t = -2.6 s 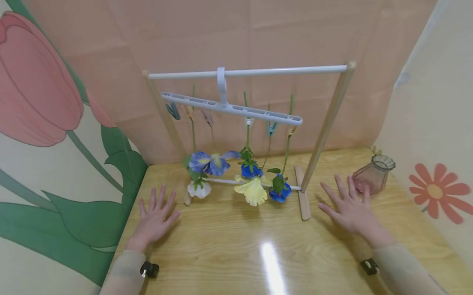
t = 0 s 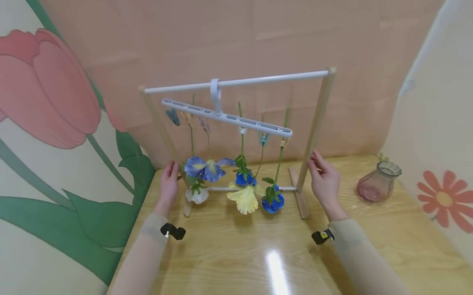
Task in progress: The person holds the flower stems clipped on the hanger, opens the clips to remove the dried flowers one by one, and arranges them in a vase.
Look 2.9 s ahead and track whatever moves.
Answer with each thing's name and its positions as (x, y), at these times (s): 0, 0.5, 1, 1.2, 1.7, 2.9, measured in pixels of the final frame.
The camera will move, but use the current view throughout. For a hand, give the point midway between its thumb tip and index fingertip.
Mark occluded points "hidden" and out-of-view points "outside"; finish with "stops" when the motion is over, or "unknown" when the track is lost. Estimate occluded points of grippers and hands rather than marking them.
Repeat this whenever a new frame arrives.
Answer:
left hand: (184, 163) (184, 162) (182, 164) (182, 167) (258, 175) (285, 173)
right hand: (320, 154) (322, 155) (328, 159) (326, 155) (305, 142) (296, 138)

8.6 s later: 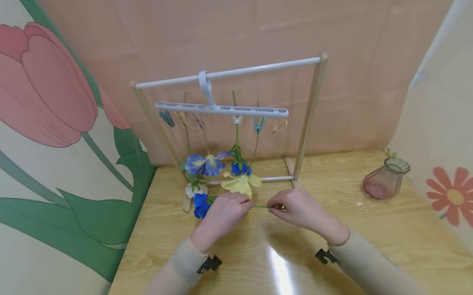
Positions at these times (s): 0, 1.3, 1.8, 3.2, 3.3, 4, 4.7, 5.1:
blue rose with leafy stem: (233, 204) (255, 195) (284, 179) (460, 156) (471, 154) outside (467, 150) (452, 152)
left hand: (260, 203) (235, 188) (229, 188) (225, 185) (225, 185) (228, 187) (229, 188) (233, 188)
right hand: (277, 210) (303, 197) (330, 190) (445, 161) (459, 158) (450, 154) (426, 155) (421, 153)

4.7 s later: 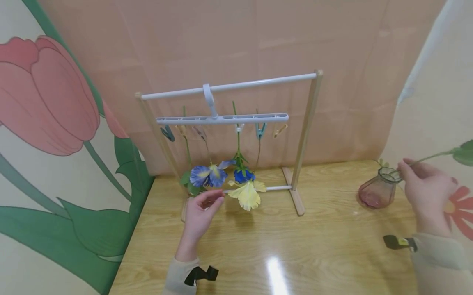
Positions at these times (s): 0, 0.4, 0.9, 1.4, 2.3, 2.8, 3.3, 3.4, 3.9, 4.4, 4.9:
blue rose with leafy stem: (447, 153) (436, 158) (422, 149) (427, 159) (440, 183) stops
yellow flower with thin stem: (248, 190) (248, 190) (248, 190) (248, 190) (248, 190) (248, 190) (248, 190) (248, 190) (248, 190) (256, 195) (254, 200)
left hand: (231, 196) (235, 196) (237, 197) (240, 196) (244, 196) (252, 192) (257, 181) (258, 180) (266, 167) (269, 167) (270, 170)

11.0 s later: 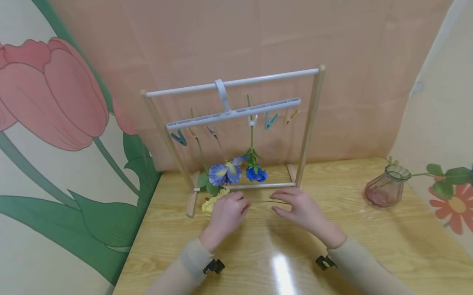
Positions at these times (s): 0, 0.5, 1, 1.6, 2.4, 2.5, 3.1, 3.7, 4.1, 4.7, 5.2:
yellow flower with thin stem: (216, 203) (224, 206) (227, 208) (228, 208) (243, 207) (244, 207) (255, 206) (265, 199) (282, 182) (318, 158) (356, 150)
left hand: (258, 205) (265, 209) (270, 211) (271, 211) (271, 204) (270, 202) (247, 192) (238, 192) stops
right hand: (280, 203) (277, 210) (277, 212) (276, 213) (286, 208) (287, 208) (299, 203) (308, 199) (316, 195) (332, 184) (355, 175)

